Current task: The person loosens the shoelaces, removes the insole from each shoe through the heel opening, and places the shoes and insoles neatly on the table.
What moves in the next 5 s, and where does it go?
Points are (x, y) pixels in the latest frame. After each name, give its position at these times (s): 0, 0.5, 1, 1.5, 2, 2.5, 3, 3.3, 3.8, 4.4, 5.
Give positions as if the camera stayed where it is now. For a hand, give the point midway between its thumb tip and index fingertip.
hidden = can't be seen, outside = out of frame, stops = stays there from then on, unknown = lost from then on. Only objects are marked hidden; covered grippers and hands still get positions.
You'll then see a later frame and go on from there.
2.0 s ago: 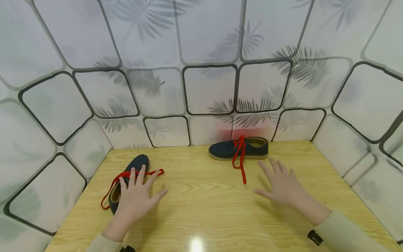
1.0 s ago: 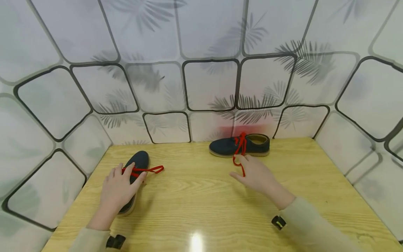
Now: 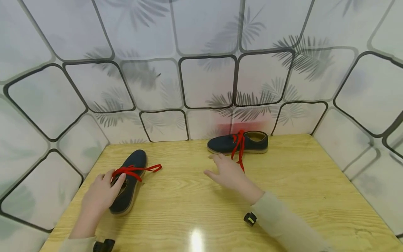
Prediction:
navy shoe with red laces: (129, 181) (129, 181) (129, 181) (129, 181) (129, 181) (127, 181) (129, 182) (131, 183) (138, 180) (150, 177) (160, 174)
left hand: (120, 171) (114, 175) (112, 181) (112, 181) (111, 182) (111, 184) (115, 189) (117, 192) (125, 190) (137, 187) (151, 183)
right hand: (206, 164) (191, 170) (174, 177) (162, 186) (149, 193) (140, 195) (134, 195) (138, 190) (146, 181) (157, 177) (169, 175)

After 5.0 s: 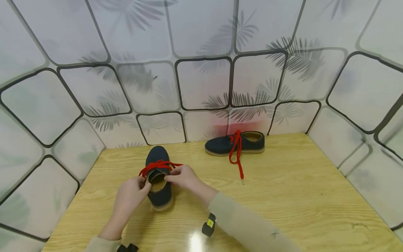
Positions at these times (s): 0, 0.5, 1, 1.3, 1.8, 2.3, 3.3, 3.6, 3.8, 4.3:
navy shoe with red laces: (159, 176) (167, 174) (175, 175) (178, 176) (186, 181) (192, 185) (198, 187) stops
left hand: (149, 185) (161, 182) (170, 185) (175, 187) (184, 193) (194, 200) (190, 183) (187, 180) (185, 178) (183, 179)
right hand: (167, 177) (177, 175) (186, 176) (192, 175) (200, 177) (205, 180) (214, 176) (214, 176) (215, 174) (215, 171)

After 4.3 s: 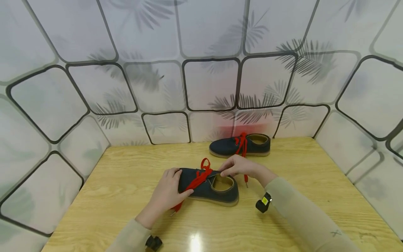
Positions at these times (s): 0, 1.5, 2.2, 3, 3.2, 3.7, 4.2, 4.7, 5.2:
left hand: (187, 180) (180, 181) (176, 182) (173, 182) stops
right hand: (219, 173) (219, 168) (219, 167) (224, 167) (226, 168) (230, 167) (228, 164) (221, 162) (214, 163)

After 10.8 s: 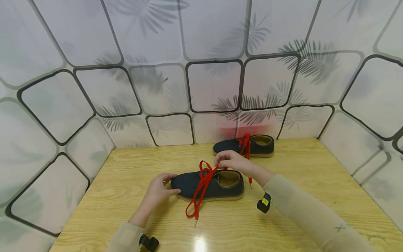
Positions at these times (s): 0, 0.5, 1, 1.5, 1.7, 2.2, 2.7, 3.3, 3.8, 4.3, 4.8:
right hand: (216, 165) (213, 172) (216, 167) (218, 162) (219, 161) (216, 168) (213, 173) (217, 168) (219, 162) (219, 162) (214, 166)

